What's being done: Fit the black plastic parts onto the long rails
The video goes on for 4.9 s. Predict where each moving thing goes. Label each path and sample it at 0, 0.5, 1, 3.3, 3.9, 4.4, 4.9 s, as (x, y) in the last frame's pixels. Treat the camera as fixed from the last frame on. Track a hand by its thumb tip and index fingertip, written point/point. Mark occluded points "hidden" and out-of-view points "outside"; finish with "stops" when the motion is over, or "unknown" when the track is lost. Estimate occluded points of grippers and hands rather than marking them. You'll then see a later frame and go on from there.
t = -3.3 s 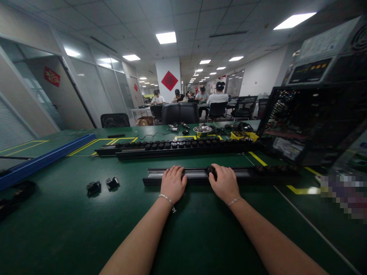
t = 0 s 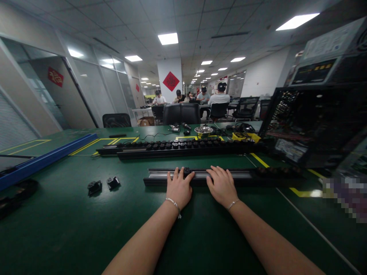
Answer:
small black plastic socket part: (187, 171) (183, 171) (177, 172) (151, 171) (138, 170) (128, 176) (126, 179)
left hand: (190, 185)/(194, 172) (186, 183)/(189, 172) (178, 184)/(183, 172) (153, 183)/(157, 171) (143, 179)/(146, 171) (135, 181)/(133, 175) (173, 172)/(174, 163)
right hand: (208, 177)/(206, 171) (208, 176)/(207, 176) (209, 176)/(207, 178) stops

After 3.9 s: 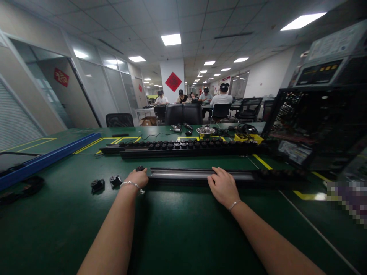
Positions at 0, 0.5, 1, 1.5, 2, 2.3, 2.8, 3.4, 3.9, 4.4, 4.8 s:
small black plastic socket part: (140, 170) (130, 175) stops
small black plastic socket part: (262, 173) (262, 173) (262, 173) hidden hidden hidden hidden (241, 171) (237, 171) (232, 171) (232, 171)
left hand: (145, 179)/(147, 170) (136, 180)/(135, 174) (175, 172)/(175, 163) (182, 175)/(183, 168) stops
right hand: (210, 177)/(209, 181) (210, 177)/(210, 181) (210, 177)/(209, 180) (235, 171)/(237, 166) (247, 172)/(252, 167) (246, 172)/(248, 169) (241, 171)/(241, 169) (240, 171)/(239, 169) (235, 171)/(235, 167) (231, 172)/(230, 167) (231, 172)/(230, 167)

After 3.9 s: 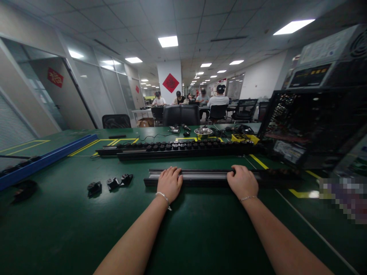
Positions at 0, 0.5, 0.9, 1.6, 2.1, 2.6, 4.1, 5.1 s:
small black plastic socket part: (235, 171) (230, 171) (230, 171) (229, 171) (228, 171) (228, 172) (216, 173) (215, 173)
right hand: (233, 171)/(232, 167) (229, 172)/(228, 167) (229, 172)/(228, 167) (228, 172)/(227, 167) (228, 172)/(227, 168) (227, 172)/(226, 167) (219, 177)/(214, 167) (218, 176)/(214, 168)

